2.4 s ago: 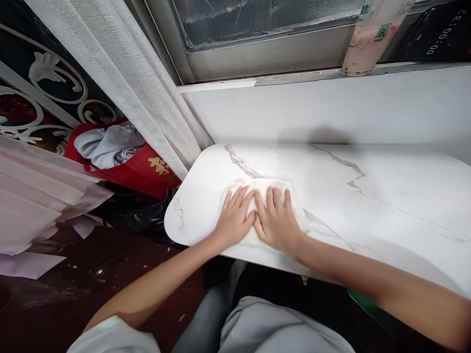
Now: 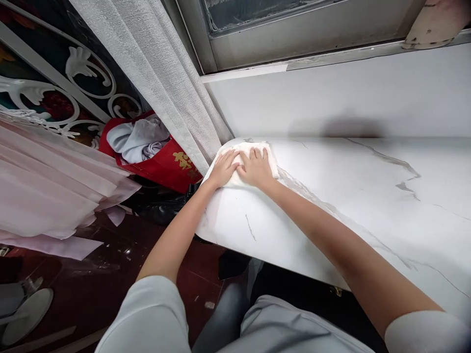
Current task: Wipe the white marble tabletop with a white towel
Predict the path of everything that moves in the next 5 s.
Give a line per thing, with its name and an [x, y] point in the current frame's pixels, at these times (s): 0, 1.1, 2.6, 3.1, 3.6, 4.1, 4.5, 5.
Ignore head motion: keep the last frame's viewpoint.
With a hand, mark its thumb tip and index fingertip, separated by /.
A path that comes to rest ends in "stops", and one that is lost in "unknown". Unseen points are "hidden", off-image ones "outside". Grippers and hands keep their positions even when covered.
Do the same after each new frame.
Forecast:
white towel: [243, 164] [234, 180] [243, 152] [246, 153] [260, 188] [271, 225] [274, 181] [285, 150]
left hand: [237, 163]/[241, 153] [226, 177]/[230, 165] [235, 147]/[240, 142] [239, 148]/[244, 143] [250, 185]/[252, 174] [262, 223]/[263, 204] [264, 177]/[266, 167] [278, 144]/[281, 136]
right hand: [239, 165]/[242, 153] [227, 181]/[231, 164] [238, 150]/[240, 143] [243, 153]/[244, 143] [254, 191]/[254, 174] [265, 232]/[263, 207] [268, 183]/[268, 167] [284, 147]/[281, 137]

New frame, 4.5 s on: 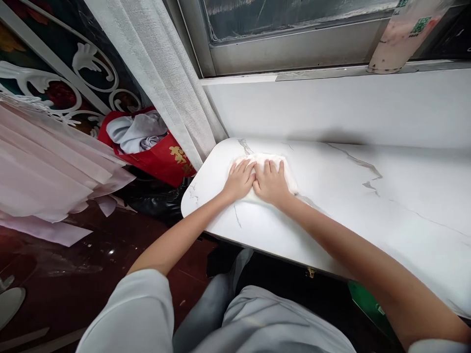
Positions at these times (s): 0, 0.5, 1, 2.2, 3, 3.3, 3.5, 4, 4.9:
white towel: [262, 177] [273, 151] [280, 162] [314, 186] [323, 158] [342, 193] [358, 224] [379, 231] [386, 164]
left hand: [252, 174]/[256, 165] [268, 145]/[270, 139] [274, 159]/[276, 150] [307, 180]/[308, 168] [316, 152]/[318, 144] [337, 186]/[335, 172] [356, 220]/[353, 198] [377, 228]/[376, 207] [384, 155]/[384, 147]
right hand: [256, 179]/[257, 165] [273, 148]/[271, 140] [278, 163]/[278, 151] [312, 185]/[310, 170] [322, 155]/[319, 145] [341, 193]/[337, 174] [358, 225]/[353, 201] [378, 235]/[375, 209] [388, 159]/[384, 148]

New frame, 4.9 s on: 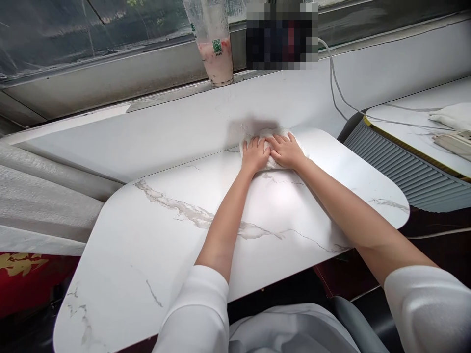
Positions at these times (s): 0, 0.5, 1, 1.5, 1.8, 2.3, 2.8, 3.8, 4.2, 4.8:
white towel: [272, 152] [289, 174] [327, 220] [314, 176] [310, 146] [312, 140] [348, 168] [334, 187] [293, 153] [284, 152]
left hand: [266, 147]/[265, 139] [285, 171]/[282, 159] [321, 216]/[312, 194] [313, 172]/[309, 159] [307, 143]/[304, 135] [309, 135]/[307, 128] [345, 164]/[339, 150] [333, 186]/[327, 169] [289, 149]/[287, 140] [280, 150]/[276, 140]
right hand: [270, 149]/[266, 140] [288, 174]/[284, 160] [322, 221]/[315, 199] [317, 175]/[310, 161] [311, 145]/[305, 136] [313, 136]/[308, 129] [350, 166]/[341, 154] [338, 187]/[329, 172] [294, 150]/[289, 142] [284, 151]/[279, 141]

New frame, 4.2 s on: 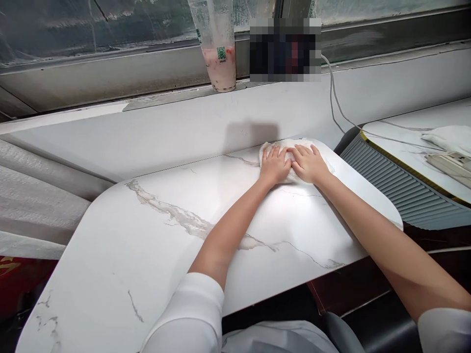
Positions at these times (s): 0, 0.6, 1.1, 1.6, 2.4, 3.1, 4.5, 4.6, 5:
white towel: [291, 162] [283, 160] [281, 229] [264, 239] [225, 168] [231, 223] [155, 194] [152, 193] [147, 189]
left hand: [288, 158]/[286, 149] [278, 158]/[275, 148] [277, 231]/[273, 208] [258, 241]/[255, 216] [216, 165]/[217, 156] [220, 227]/[217, 207] [141, 196]/[143, 184] [138, 193]/[141, 182] [132, 188]/[138, 177]
right hand: [292, 160]/[288, 150] [282, 160]/[278, 149] [277, 235]/[276, 210] [260, 245]/[253, 218] [221, 167]/[218, 158] [225, 232]/[220, 208] [146, 199]/[145, 185] [143, 196]/[142, 182] [135, 192]/[138, 177]

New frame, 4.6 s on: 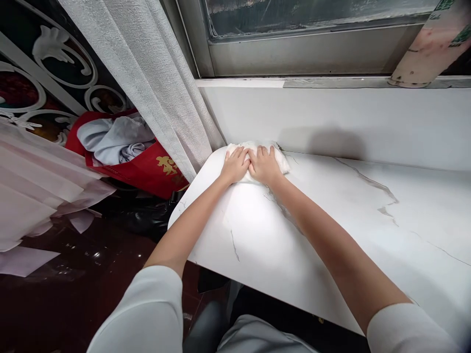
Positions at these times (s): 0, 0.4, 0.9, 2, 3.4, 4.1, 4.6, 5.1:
white towel: [255, 163] [251, 158] [235, 172] [228, 176] [263, 241] [283, 177] [291, 164] [313, 199]
left hand: [247, 159]/[249, 150] [243, 153]/[246, 145] [227, 170]/[231, 159] [220, 172]/[224, 162] [251, 242]/[253, 218] [277, 174]/[278, 162] [284, 158]/[285, 149] [305, 193]/[306, 178]
right hand: [251, 162]/[251, 151] [244, 156]/[248, 145] [229, 175]/[232, 160] [221, 177]/[225, 163] [252, 253]/[254, 224] [280, 179]/[280, 164] [288, 161]/[287, 151] [308, 199]/[309, 181]

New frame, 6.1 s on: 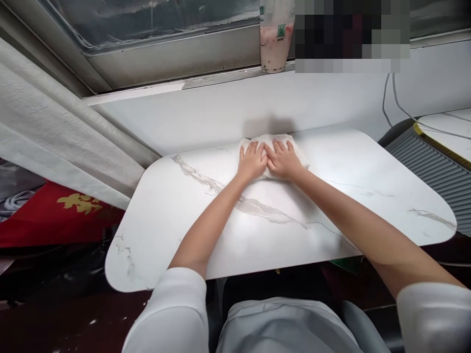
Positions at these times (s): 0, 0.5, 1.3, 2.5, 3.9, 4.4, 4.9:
white towel: [271, 157] [272, 151] [320, 222] [305, 146] [359, 151] [352, 140] [394, 174]
left hand: [264, 154]/[263, 144] [265, 148]/[264, 138] [314, 223]/[308, 199] [301, 140]/[300, 132] [356, 146]/[351, 136] [352, 136]/[349, 128] [391, 171]/[384, 156]
right hand: [268, 158]/[266, 145] [269, 151]/[267, 140] [315, 230]/[316, 198] [305, 144]/[302, 133] [361, 150]/[353, 139] [356, 138]/[349, 129] [395, 176]/[386, 160]

